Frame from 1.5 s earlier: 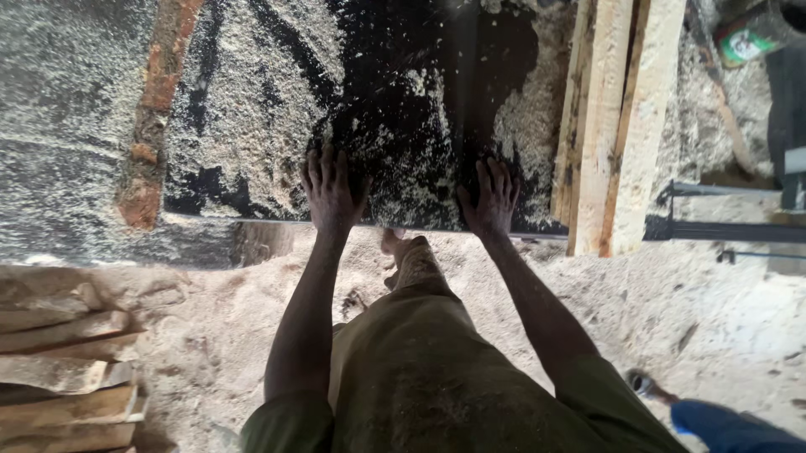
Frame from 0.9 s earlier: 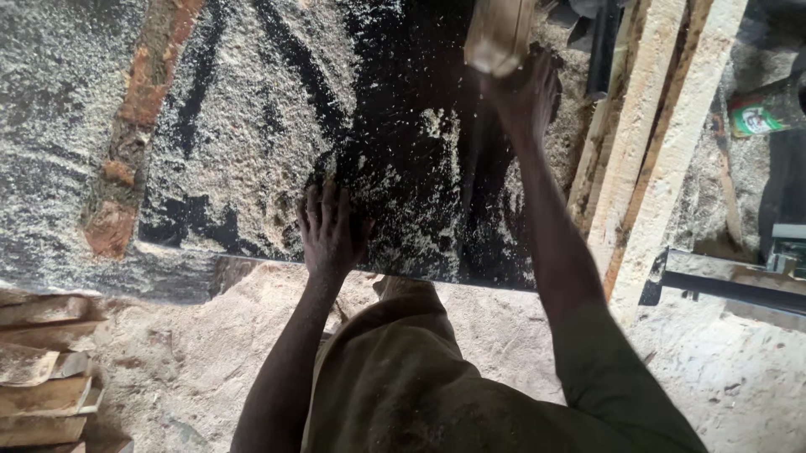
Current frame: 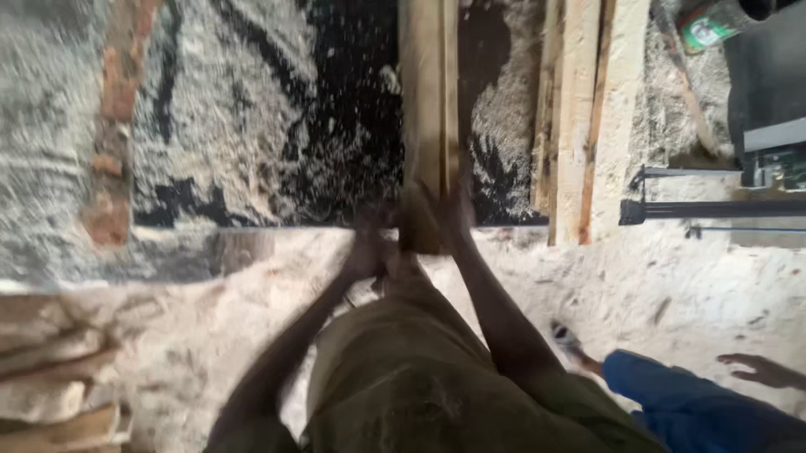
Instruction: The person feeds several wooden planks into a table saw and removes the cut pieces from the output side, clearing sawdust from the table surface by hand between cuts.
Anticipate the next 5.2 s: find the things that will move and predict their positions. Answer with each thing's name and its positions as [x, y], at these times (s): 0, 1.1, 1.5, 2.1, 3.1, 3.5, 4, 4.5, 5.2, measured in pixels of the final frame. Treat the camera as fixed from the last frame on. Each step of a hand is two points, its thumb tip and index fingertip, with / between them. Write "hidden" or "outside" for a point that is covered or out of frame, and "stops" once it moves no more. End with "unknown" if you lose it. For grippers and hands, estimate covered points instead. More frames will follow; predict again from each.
pale square-ended plank: [448, 120] outside outside outside stops
rough-edged pale wooden slab: [422, 120] outside outside outside outside [485, 149] [493, 138] [452, 64] outside
narrow square-ended plank: hidden hidden hidden hidden outside [479, 164] [493, 136] [489, 97] [496, 63]
left hand: [403, 235]/[389, 214] [335, 132]/[305, 93] [335, 142]/[312, 110] [335, 139]/[308, 108] [335, 130]/[307, 96] [328, 206]/[299, 173] [668, 276]/[715, 200] [443, 202]/[396, 175] outside
right hand: [418, 186]/[464, 157] [556, 121]/[580, 105] [573, 121]/[610, 85] [444, 135]/[468, 102] [451, 26]/[491, 7] [429, 117]/[456, 98] [414, 215]/[431, 198] [485, 177]/[497, 167] [452, 200]/[502, 171]

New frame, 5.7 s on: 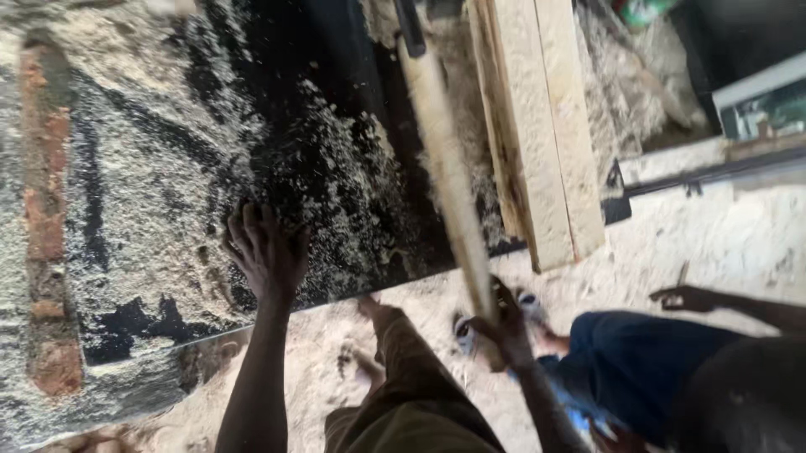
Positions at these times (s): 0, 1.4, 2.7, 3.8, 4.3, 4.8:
narrow square-ended plank: [452, 195] [548, 126] [548, 126] [548, 126] [548, 126] hidden
left hand: [308, 229]/[261, 204] [304, 236]/[257, 213] [295, 212]/[250, 193] [297, 208]/[250, 185] [299, 228]/[255, 208] [282, 259]/[245, 231]
right hand: [470, 325]/[491, 281] [410, 219]/[432, 180] [398, 199]/[414, 162] [398, 190]/[418, 152] [401, 204]/[414, 169] [379, 213]/[393, 175]

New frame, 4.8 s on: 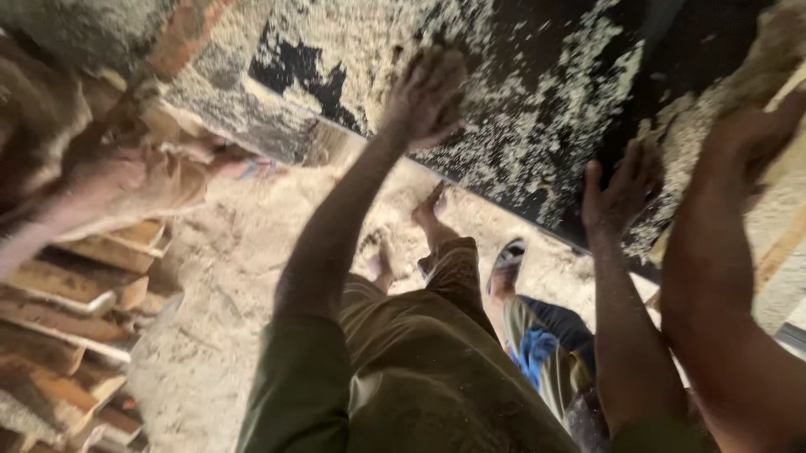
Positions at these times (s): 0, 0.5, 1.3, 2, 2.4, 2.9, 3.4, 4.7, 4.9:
left hand: [473, 118]/[471, 60] [451, 96]/[438, 44] [456, 94]/[445, 55] [454, 127]/[454, 66] [461, 103]/[450, 53] [463, 96]/[450, 36] [477, 90]/[465, 39] [484, 91]/[474, 39] [483, 94]/[473, 40]
right hand: [591, 163]/[637, 140] [597, 150]/[644, 126] [611, 135]/[657, 111] [592, 167]/[649, 148] [610, 178]/[661, 159] [595, 163]/[651, 142] [608, 161]/[666, 140] [619, 157]/[676, 141] [618, 160]/[673, 144]

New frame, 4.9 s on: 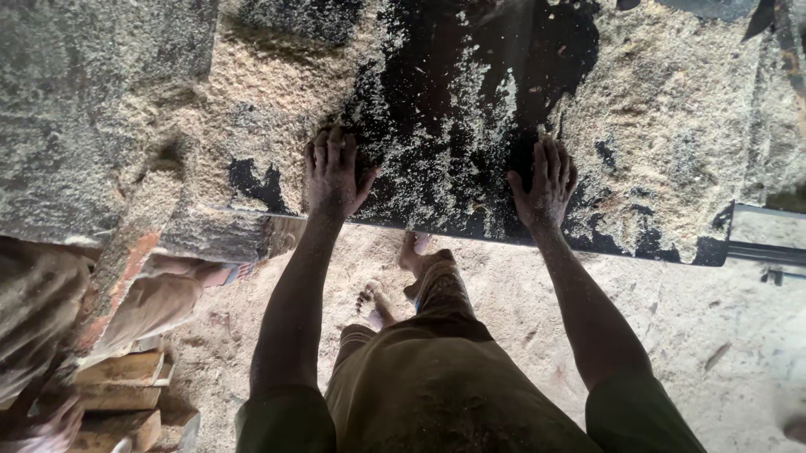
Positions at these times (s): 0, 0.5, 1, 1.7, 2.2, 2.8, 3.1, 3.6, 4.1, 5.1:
curved slab with green bark: hidden outside [501, 35] [459, 130] outside hidden hidden hidden hidden outside
round-tipped plank with bark tip: hidden hidden [522, 32] [505, 171] [513, 161] [514, 182] [460, 151] [201, 114] [179, 117] [538, 148]
left hand: [377, 168]/[348, 132] [378, 169]/[349, 132] [377, 169]/[351, 133] [488, 310]/[495, 268] [482, 138]/[492, 97] [383, 193]/[358, 160] [339, 357]/[309, 341] [329, 375]/[306, 369] [329, 259]/[308, 234] [446, 222]/[439, 173]
right hand: [510, 171]/[544, 141] [508, 170]/[539, 138] [491, 17]/outside [505, 237]/[542, 212] [476, 244]/[525, 206] [496, 259]/[529, 222] [457, 220]/[477, 180] [354, 233]/[354, 185] [467, 202]/[490, 178] [489, 238]/[525, 212]

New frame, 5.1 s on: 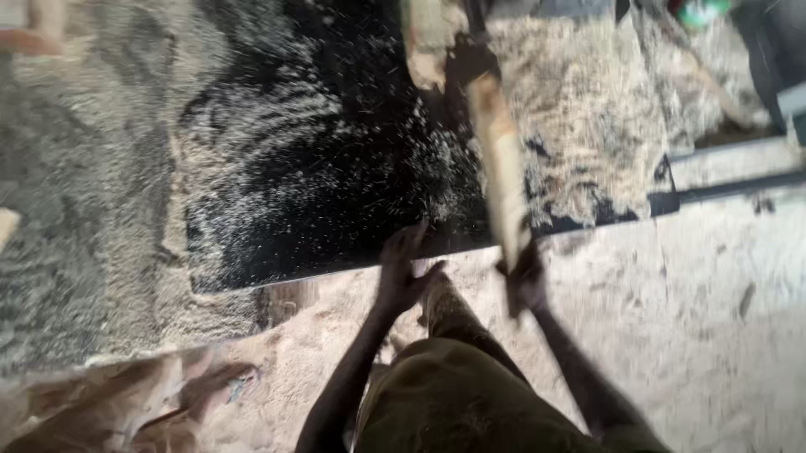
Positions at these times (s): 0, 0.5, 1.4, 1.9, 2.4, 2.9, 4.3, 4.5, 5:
curved slab with green bark: [428, 35] [428, 35] [440, 124] [405, 173] [331, 8] hidden [443, 65] [439, 73] [420, 165]
round-tipped plank with bark tip: [501, 182] [590, 72] [604, 88] stops
pale round-tipped plank: hidden hidden [461, 120] [476, 235] [556, 134] [568, 73] stops
pale round-tipped plank: hidden hidden hidden hidden hidden hidden [460, 65] [456, 70] [445, 164]
left hand: [442, 266]/[423, 224] [340, 223]/[311, 205] [355, 240]/[320, 223] [457, 313]/[457, 284] [495, 154]/[482, 103] [639, 339]/[708, 296] [347, 213]/[321, 196] [349, 213]/[321, 196] [401, 252]/[368, 228]
right hand: [487, 269]/[513, 236] [502, 100]/[552, 59] [432, 157]/[471, 140] [492, 299]/[528, 272] [515, 207]/[564, 181] [479, 167]/[504, 135] [437, 47]/[469, 29] [434, 63]/[466, 42] [459, 250]/[473, 234]

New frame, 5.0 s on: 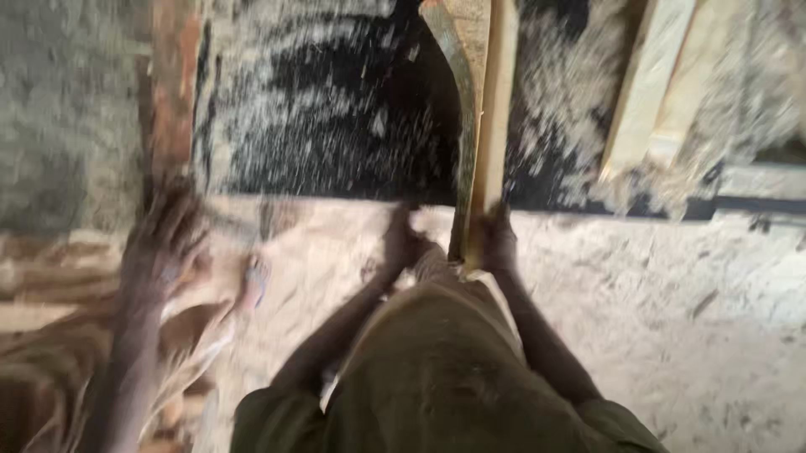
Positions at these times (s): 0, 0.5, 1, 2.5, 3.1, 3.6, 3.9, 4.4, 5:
curved slab with green bark: [469, 107] [345, 111] [223, 67] stops
pale round-tipped plank: [496, 113] [484, 190] [605, 113] [734, 56] stops
thick reddish log piece: hidden hidden hidden outside outside outside outside outside [517, 2]
wide yellowish board: hidden hidden hidden hidden hidden hidden outside [547, 14] [533, 100]
left hand: [425, 201]/[396, 166] [384, 215]/[374, 209] [371, 215]/[341, 180] [351, 158]/[325, 136] [356, 145]/[331, 117] [358, 134]/[331, 105] [359, 125]/[335, 99] [364, 131]/[334, 102] [487, 186]/[500, 157]
right hand: [481, 210]/[499, 197] [468, 276]/[512, 240] [554, 183]/[602, 160] outside outside outside outside [492, 47]/[549, 29] [524, 163]/[578, 141]

